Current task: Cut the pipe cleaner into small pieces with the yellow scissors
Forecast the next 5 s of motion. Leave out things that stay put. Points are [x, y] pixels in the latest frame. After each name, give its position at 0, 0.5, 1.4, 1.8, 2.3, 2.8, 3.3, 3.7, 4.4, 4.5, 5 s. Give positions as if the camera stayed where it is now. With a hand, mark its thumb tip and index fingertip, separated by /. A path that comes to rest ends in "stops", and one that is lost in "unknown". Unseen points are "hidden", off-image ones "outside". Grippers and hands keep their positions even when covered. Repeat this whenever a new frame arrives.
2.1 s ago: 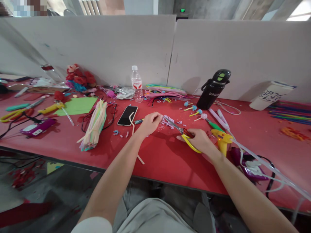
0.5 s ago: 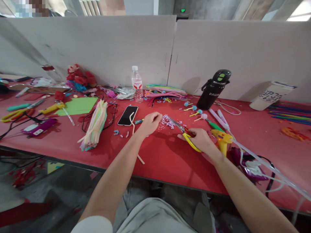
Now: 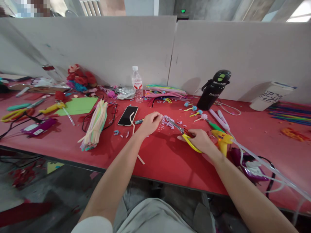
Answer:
short pink-purple pipe cleaner piece: hidden hidden hidden hidden [168, 121] [163, 115] stops
left hand: [163, 116]/[161, 122] [150, 130]/[145, 134] [172, 128]/[172, 127] [172, 128]/[171, 127] [170, 123]/[170, 123] [163, 117]/[163, 116] [161, 114]/[160, 117] [162, 115]/[162, 118] stops
right hand: [180, 138]/[193, 140] [181, 135]/[195, 138] [183, 131]/[197, 135] [182, 132]/[195, 135] [182, 132]/[195, 136] [181, 134]/[194, 137] [181, 135]/[194, 137] stops

